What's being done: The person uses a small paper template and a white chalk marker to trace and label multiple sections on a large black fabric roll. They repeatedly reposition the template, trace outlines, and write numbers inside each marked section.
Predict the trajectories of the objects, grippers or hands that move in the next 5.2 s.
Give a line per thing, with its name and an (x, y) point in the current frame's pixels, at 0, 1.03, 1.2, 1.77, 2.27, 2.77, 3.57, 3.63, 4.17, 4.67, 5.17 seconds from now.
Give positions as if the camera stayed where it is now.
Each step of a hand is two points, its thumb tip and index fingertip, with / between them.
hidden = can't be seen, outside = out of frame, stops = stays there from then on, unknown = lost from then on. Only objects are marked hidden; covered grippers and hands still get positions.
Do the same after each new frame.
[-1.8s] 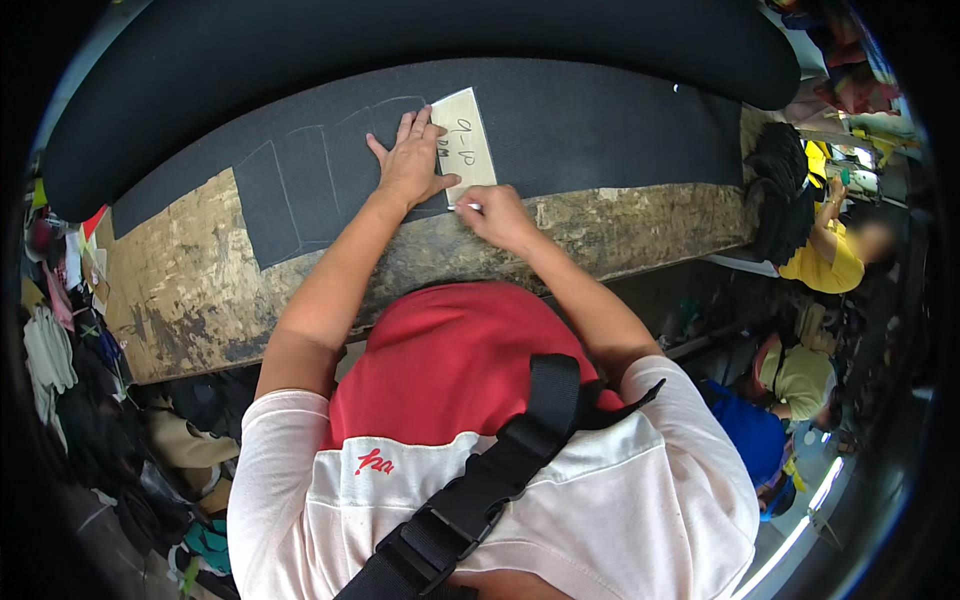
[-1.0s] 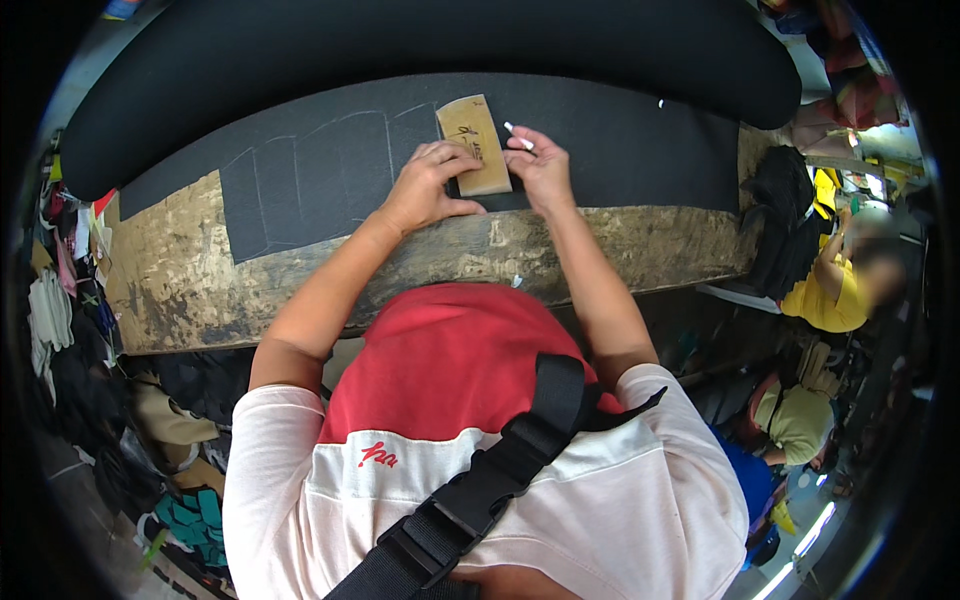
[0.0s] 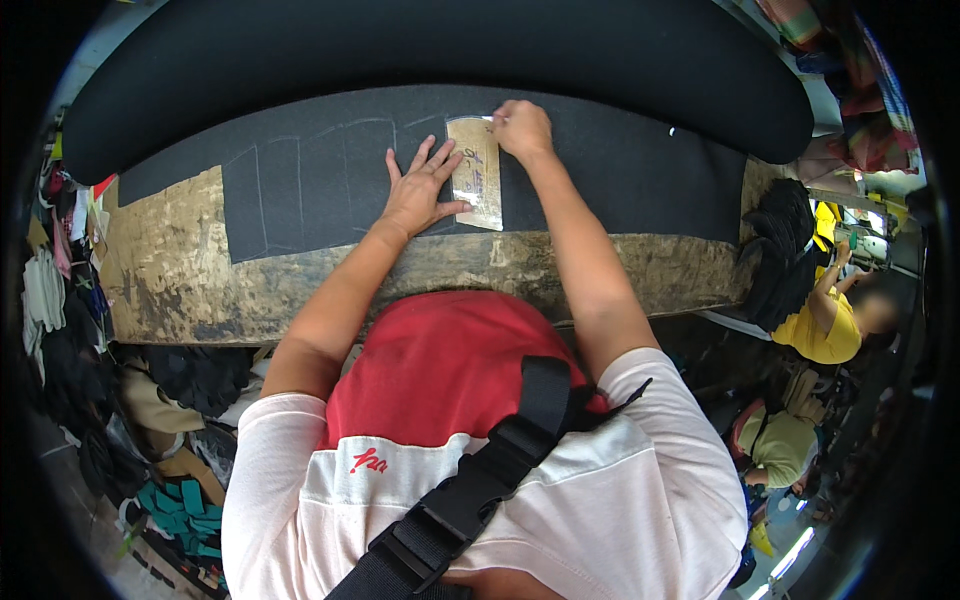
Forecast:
small paper template marked 9-10: (475, 172) (550, 139) (548, 173) (517, 171) (516, 172) (513, 171) (582, 160) (584, 165) (567, 169) (555, 172) (555, 170)
white chalk marker: (490, 118) (593, 177) (585, 166) (529, 133) (536, 118) (509, 221) (601, 151) (605, 157) (593, 163) (570, 124) (599, 160)
left hand: (467, 211)/(458, 153) (507, 157)/(521, 151) (533, 226)/(545, 200) (502, 204)/(501, 153) (501, 204)/(498, 155) (494, 198)/(509, 131) (565, 194)/(580, 191) (569, 212)/(584, 202) unknown
right hand: (496, 118)/(497, 117) (598, 178)/(581, 169) (569, 181)/(577, 155) (531, 137)/(529, 132) (540, 122)/(541, 122) (508, 224)/(506, 221) (605, 166)/(594, 154) (595, 173)/(597, 151) (581, 173)/(583, 159) (567, 124)/(568, 120) (576, 221)/(574, 219)

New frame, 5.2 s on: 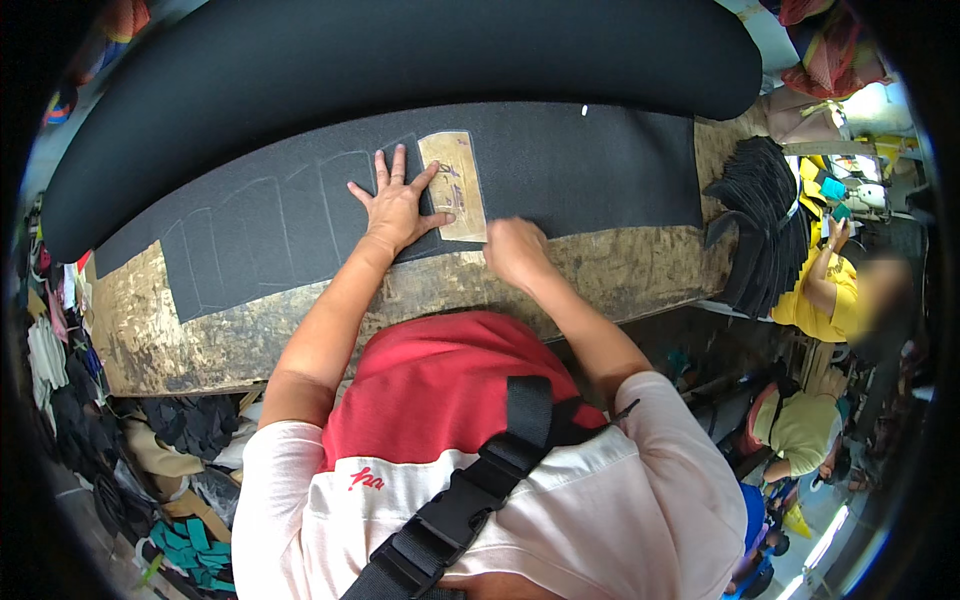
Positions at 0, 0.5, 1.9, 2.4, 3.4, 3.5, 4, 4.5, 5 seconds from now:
small paper template marked 9-10: (454, 186) (464, 194) (508, 183) (501, 180) (537, 179) (536, 176) (537, 176) (535, 170) (613, 150)
white chalk marker: (499, 164) (537, 202) (525, 145) (527, 229) (565, 172) (560, 144) (551, 124) (537, 224) (640, 149)
left hand: (448, 222)/(432, 167) (450, 173)/(448, 137) (501, 225)/(493, 171) (489, 203)/(488, 149) (533, 205)/(518, 151) (534, 203)/(519, 149) (534, 204)/(517, 150) (525, 197)/(513, 141) (604, 191)/(617, 185)
right hand: (486, 236)/(486, 234) (529, 201)/(527, 200) (526, 150)/(528, 153) (524, 230)/(524, 226) (559, 172)/(557, 161) (557, 149)/(553, 142) (549, 119)/(549, 119) (543, 228)/(541, 227) (643, 165)/(634, 147)

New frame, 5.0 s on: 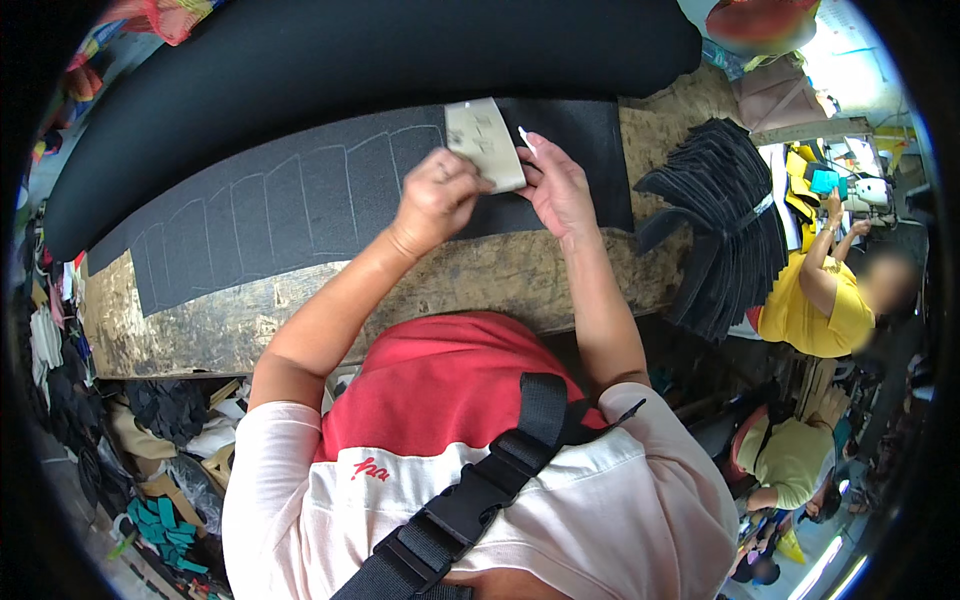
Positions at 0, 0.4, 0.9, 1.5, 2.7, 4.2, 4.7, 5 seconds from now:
small paper template marked 9-10: (483, 145) (475, 174) (476, 183) (478, 175) (521, 167) (508, 167) stops
white chalk marker: (526, 141) (510, 170) (456, 131) hidden (544, 163) (498, 222) (520, 215) (549, 193)
left hand: (470, 192)/(479, 183) (467, 210)/(459, 162) (466, 213)/(457, 167) (468, 211)/(460, 166) (506, 194)/(485, 143) (497, 202)/(489, 139) (493, 185)/(485, 116) (490, 168)/(488, 117)
right hand: (527, 158)/(522, 140) (493, 191)/(500, 167) (453, 129)/(455, 127) (509, 198)/(509, 202) (531, 190)/(535, 165) (509, 224)/(507, 224) (524, 217)/(521, 213) (556, 224)/(558, 222)

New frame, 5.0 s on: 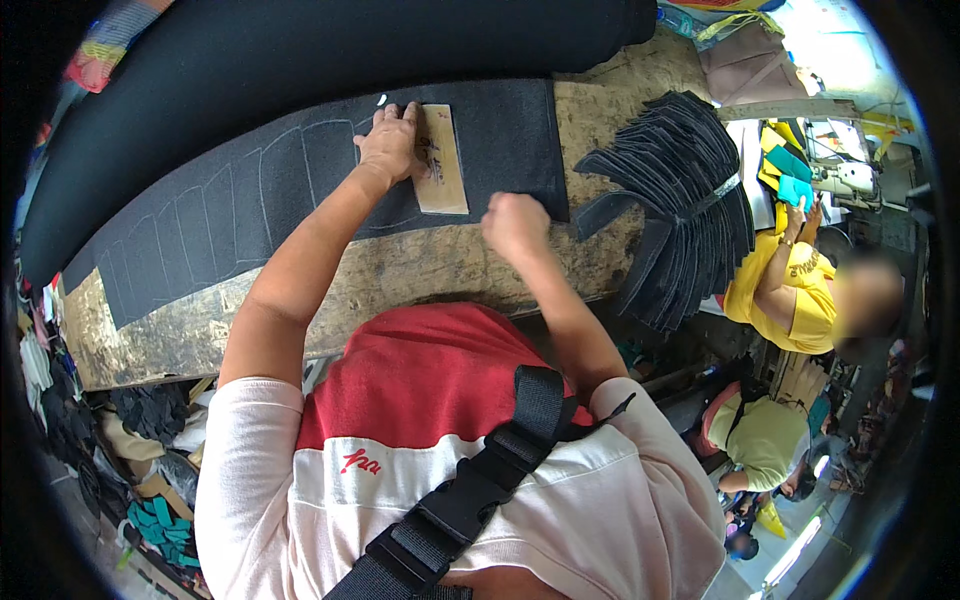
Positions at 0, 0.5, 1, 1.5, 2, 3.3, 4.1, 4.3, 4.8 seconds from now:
small paper template marked 9-10: (439, 159) (495, 144) (490, 159) (489, 161) (303, 178) (258, 211) stops
white chalk marker: (479, 179) (527, 143) (522, 171) (523, 171) (529, 152) (455, 143) (444, 160) (419, 155) (404, 167)
left hand: (418, 156)/(415, 103) (493, 191)/(489, 144) (481, 195)/(473, 141) (482, 180)/(447, 119) (299, 186)/(298, 183) (435, 190)/(426, 132) (435, 183)/(428, 121) (408, 198)/(393, 135) (408, 195)/(393, 135)
right hand: (488, 211)/(492, 208) (512, 165)/(524, 139) (505, 181)/(512, 164) (505, 184)/(517, 163) (518, 154)/(521, 148) (460, 142)/(461, 142) (441, 160)/(441, 149) (419, 159)/(418, 147) (402, 169)/(403, 164)

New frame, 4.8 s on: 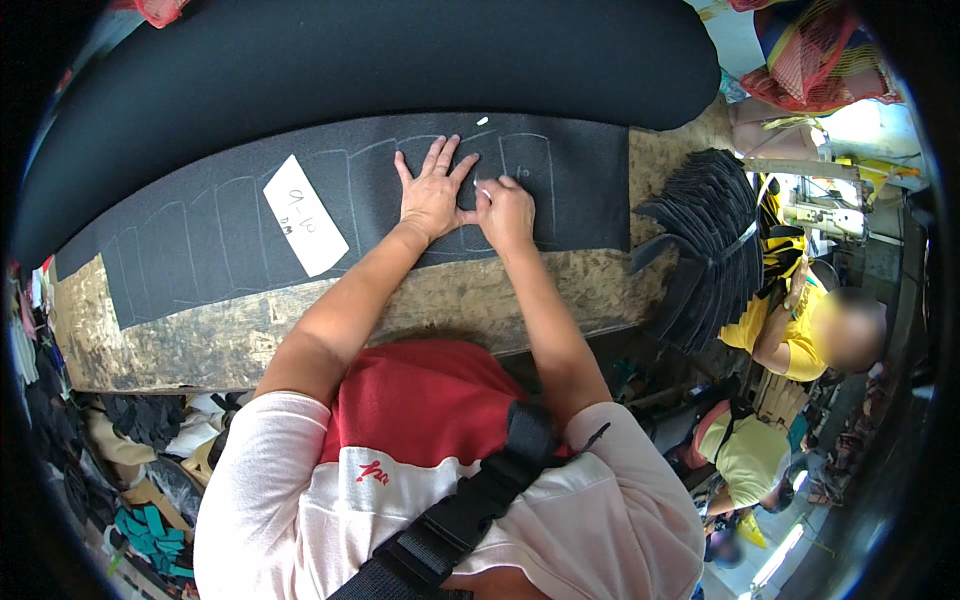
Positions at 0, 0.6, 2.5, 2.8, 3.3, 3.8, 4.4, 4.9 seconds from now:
small paper template marked 9-10: (305, 216) (305, 216) (305, 216) (305, 216) (305, 216) (305, 216) (305, 216) (243, 236)
white chalk marker: (482, 189) (498, 189) (498, 179) (493, 204) (411, 197) (414, 193) (511, 178) (346, 190)
left hand: (482, 217)/(473, 155) (484, 221)/(473, 154) (419, 238)/(400, 165) (383, 259)/(371, 187) (374, 266)/(363, 196) (375, 267)/(364, 198) unknown
right hand: (480, 191)/(480, 186) (494, 189)/(496, 182) (486, 179)/(491, 177) (478, 199)/(482, 194) (407, 195)/(411, 188) (411, 194)/(414, 190) (506, 175)/(511, 170) (346, 195)/(346, 189)

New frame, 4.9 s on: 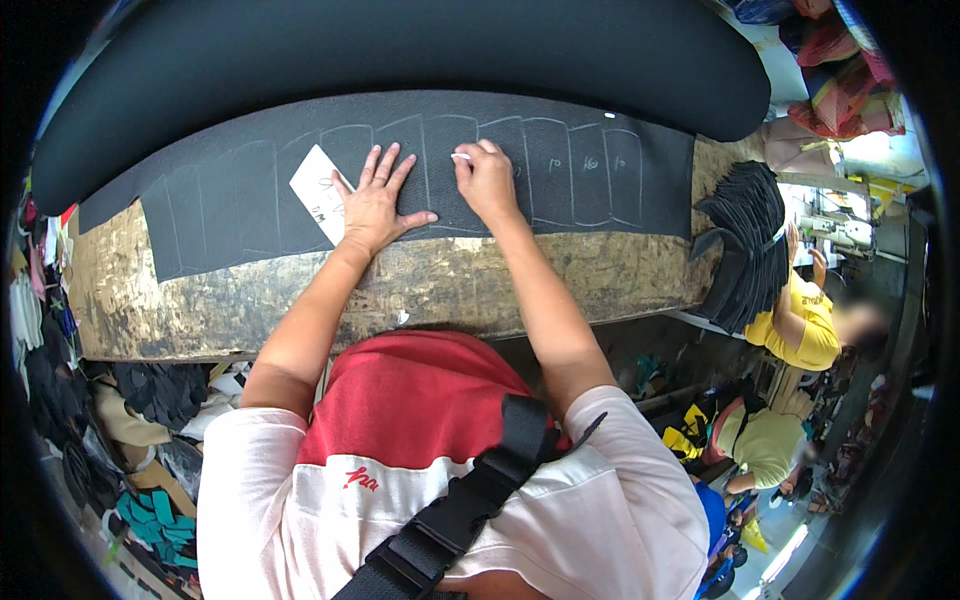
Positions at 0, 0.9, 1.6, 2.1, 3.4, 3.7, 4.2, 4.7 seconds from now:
small paper template marked 9-10: (324, 195) (282, 207) (163, 275) (149, 281) stops
white chalk marker: (462, 156) (417, 165) (379, 160) (331, 173) (255, 182) hidden hidden hidden
left hand: (437, 222)/(415, 158) (386, 221)/(351, 157) (228, 248)/(191, 208) (218, 260)/(183, 219) unknown
right hand: (462, 161)/(462, 155) (411, 167)/(412, 163) (374, 166)/(379, 162) (329, 169)/(333, 166) (252, 188)/(256, 182) (231, 188)/(235, 181) (214, 196)/(216, 190) (192, 211)/(194, 205)

